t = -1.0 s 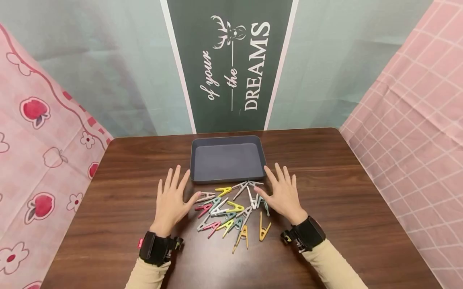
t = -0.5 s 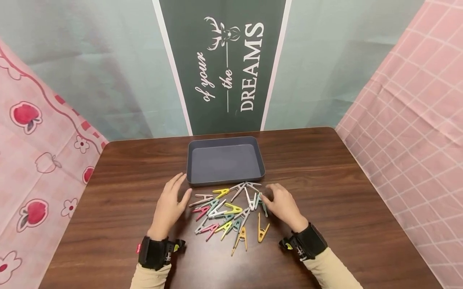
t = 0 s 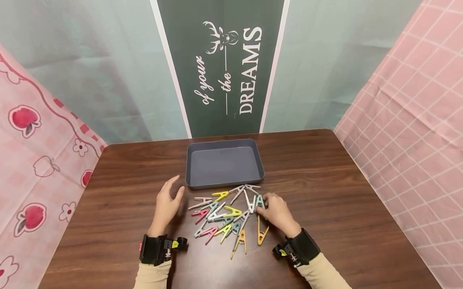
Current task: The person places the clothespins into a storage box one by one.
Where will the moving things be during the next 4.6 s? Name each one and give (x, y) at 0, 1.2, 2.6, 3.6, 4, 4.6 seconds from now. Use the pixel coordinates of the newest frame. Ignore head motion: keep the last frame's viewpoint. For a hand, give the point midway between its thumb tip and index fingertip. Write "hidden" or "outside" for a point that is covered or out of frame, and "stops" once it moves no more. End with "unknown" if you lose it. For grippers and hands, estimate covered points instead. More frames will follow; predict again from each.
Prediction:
teal clothespin: (260, 201) (265, 198) (253, 175) (244, 172) stops
right hand: (265, 206) (272, 206) (262, 180) (251, 175) stops

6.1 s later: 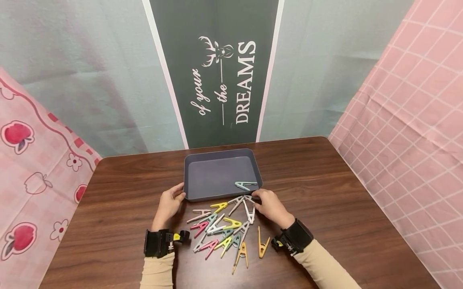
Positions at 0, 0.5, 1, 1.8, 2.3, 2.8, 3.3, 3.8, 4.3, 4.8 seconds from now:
gray clothespin: (249, 198) (250, 201) (253, 203) (254, 201) (251, 196) (249, 192) (246, 188) (248, 185) (248, 180) (246, 180)
right hand: (258, 202) (259, 204) (261, 207) (263, 205) (261, 201) (256, 196) (255, 192) (255, 188) (256, 184) (253, 183)

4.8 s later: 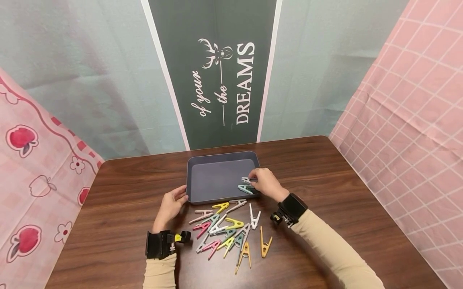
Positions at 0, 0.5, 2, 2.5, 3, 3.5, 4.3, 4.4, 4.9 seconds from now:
right hand: (254, 182) (252, 182) (255, 186) (254, 196) (255, 207) (258, 214) (259, 219) (260, 219) (264, 222)

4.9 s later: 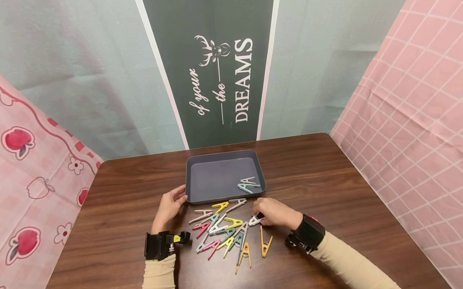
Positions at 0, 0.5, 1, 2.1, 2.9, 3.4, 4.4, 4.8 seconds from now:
white clothespin: (254, 220) (246, 215) (234, 205) (223, 189) (224, 190) stops
right hand: (264, 222) (255, 218) (242, 208) (229, 192) (230, 193) (232, 192) (242, 197) (253, 210)

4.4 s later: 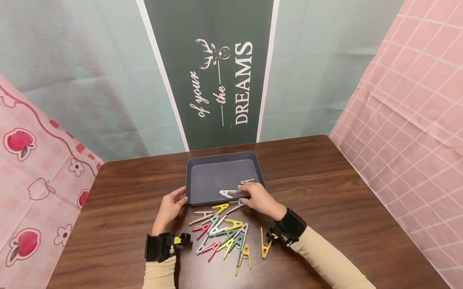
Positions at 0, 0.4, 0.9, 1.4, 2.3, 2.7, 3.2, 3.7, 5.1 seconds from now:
orange clothespin: (265, 248) (265, 248) (265, 248) (265, 248) (266, 250) (263, 248) (249, 237) (235, 226) (211, 202)
right hand: (242, 199) (253, 211) (260, 220) (266, 233) (272, 249) (270, 251) (258, 240) (242, 229) (216, 206)

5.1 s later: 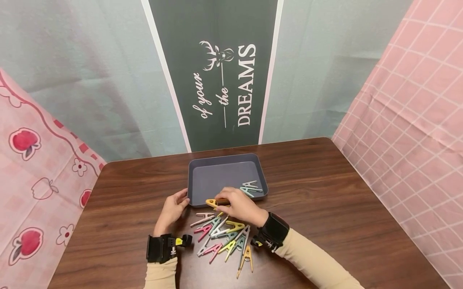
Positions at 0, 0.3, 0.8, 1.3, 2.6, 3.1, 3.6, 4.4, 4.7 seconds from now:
orange clothespin: (213, 203) (210, 195) (208, 195) (208, 196) (211, 196) stops
right hand: (218, 207) (216, 199) (213, 198) (212, 199) (221, 194) (225, 198) (238, 207) (253, 233) (252, 238)

